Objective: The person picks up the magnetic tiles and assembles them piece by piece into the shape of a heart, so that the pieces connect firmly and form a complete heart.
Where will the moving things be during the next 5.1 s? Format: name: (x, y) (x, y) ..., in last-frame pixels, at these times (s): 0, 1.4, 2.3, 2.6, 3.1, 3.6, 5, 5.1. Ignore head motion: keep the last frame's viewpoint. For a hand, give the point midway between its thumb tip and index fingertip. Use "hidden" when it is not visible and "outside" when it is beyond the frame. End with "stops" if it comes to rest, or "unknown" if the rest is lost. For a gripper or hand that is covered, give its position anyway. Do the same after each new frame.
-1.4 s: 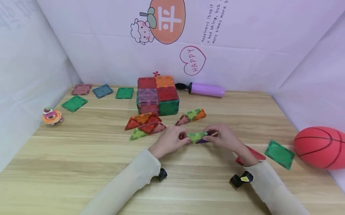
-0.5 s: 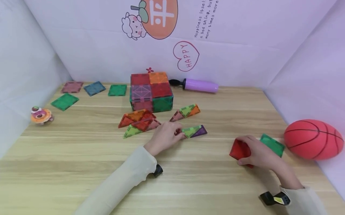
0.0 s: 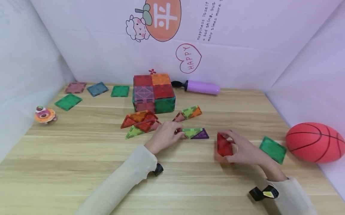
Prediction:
red square magnetic tile: (224, 147) (213, 142) (212, 141) (212, 140) (211, 140) (210, 138) (210, 141) (210, 141)
green, red and pink tile trapezoid: (144, 128) (149, 124) (175, 139) (197, 147) (200, 151) (194, 150) stops
green square magnetic tile: (273, 149) (273, 149) (273, 149) (273, 149) (273, 149) (273, 149) (247, 143) (248, 143)
left hand: (187, 134) (153, 123) (178, 140) (200, 147) (203, 149) (184, 152) stops
right hand: (224, 145) (213, 141) (213, 141) (213, 141) (211, 141) (211, 141) (245, 143) (248, 144)

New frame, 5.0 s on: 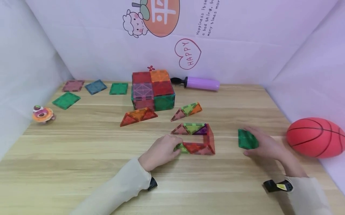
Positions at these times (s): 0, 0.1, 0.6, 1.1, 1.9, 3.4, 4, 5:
green square magnetic tile: (248, 140) (249, 140) (239, 135) (204, 128) (196, 134) stops
green square magnetic tile: (67, 100) (67, 100) (67, 100) (67, 100) (67, 100) (67, 100) (72, 102) (90, 111)
left hand: (184, 150) (185, 150) (184, 150) (185, 151) (187, 151) (95, 107) (91, 110) (94, 110)
right hand: (245, 140) (248, 141) (240, 135) (205, 129) (199, 134) stops

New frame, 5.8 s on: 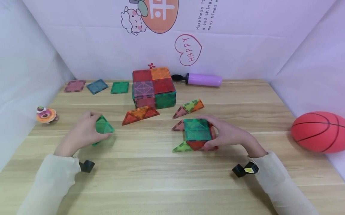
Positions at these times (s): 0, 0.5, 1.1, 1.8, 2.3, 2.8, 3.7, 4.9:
pink, green and purple tile trapezoid: (180, 126) (180, 126) hidden hidden hidden hidden (221, 141) (230, 125)
red square magnetic tile: (213, 133) (215, 134) (218, 132) (218, 133) (223, 134) (228, 137) (239, 142) (246, 128)
green, red and pink tile trapezoid: (195, 146) (195, 146) (197, 145) (198, 145) (203, 146) (206, 142) (222, 123) (237, 108)
green square magnetic tile: (197, 130) (197, 130) (198, 130) (200, 130) (204, 130) (209, 127) hidden hidden
green square magnetic tile: (102, 128) (147, 129) (179, 132) (181, 132) (185, 133) (189, 128) (200, 118) hidden
left hand: (110, 124) (156, 128) (186, 131) (190, 131) (193, 132) (196, 127) (214, 125) (225, 105)
right hand: (203, 131) (203, 131) (203, 132) (205, 132) (211, 133) (216, 131) (232, 128) (246, 115)

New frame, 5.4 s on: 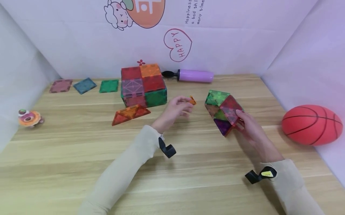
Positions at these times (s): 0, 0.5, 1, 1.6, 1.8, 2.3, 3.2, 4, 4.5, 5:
pink, green and orange tile trapezoid: (190, 101) (190, 101) (181, 105) (159, 116) (151, 121) (144, 124) stops
multicolored magnetic tile box: (143, 86) (143, 86) (143, 86) (143, 86) (143, 86) (143, 86) (144, 86) (149, 86) (153, 87) (156, 89)
left hand: (194, 101) (175, 101) (176, 109) (154, 121) (143, 126) (136, 130) (126, 92) unknown
right hand: (238, 111) (239, 111) (234, 107) (243, 97) (238, 92) (207, 89) (167, 88) (170, 92) (174, 94) (182, 99)

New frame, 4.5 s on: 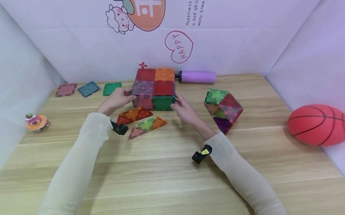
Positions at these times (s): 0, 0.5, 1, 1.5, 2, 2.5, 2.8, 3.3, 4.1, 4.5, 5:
pink, green and purple tile trapezoid: (218, 115) (218, 115) (218, 115) (210, 115) hidden hidden hidden hidden hidden hidden hidden
red square magnetic tile: (235, 121) (235, 121) (235, 121) (222, 121) (195, 109) (185, 105) stops
green, red and pink tile trapezoid: (226, 102) (226, 102) (226, 102) (219, 102) (197, 90) (187, 85) stops
pink, green and orange tile trapezoid: (147, 126) (147, 126) (147, 126) (147, 126) (147, 126) (147, 126) (147, 126) (147, 126) (146, 126) (161, 122) (175, 119)
left hand: (138, 93) (142, 94) (142, 94) (141, 95) (141, 95) (141, 95) (141, 94) (128, 97) (145, 129) (159, 126) (172, 122)
right hand: (176, 96) (183, 101) (246, 101) (229, 114) (205, 101) (195, 95) (195, 93) (197, 95) (200, 99) (195, 113) (186, 120)

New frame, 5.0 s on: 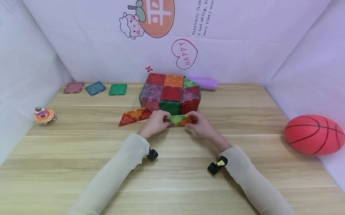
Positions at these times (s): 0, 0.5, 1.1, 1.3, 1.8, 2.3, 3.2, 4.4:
green square magnetic tile: (118, 90) (118, 90) (118, 90) (118, 90) (118, 90) (115, 102) (112, 109) (155, 126)
left hand: (175, 123) (161, 119) (121, 102) (121, 99) (122, 100) (116, 109) (118, 108) (164, 126)

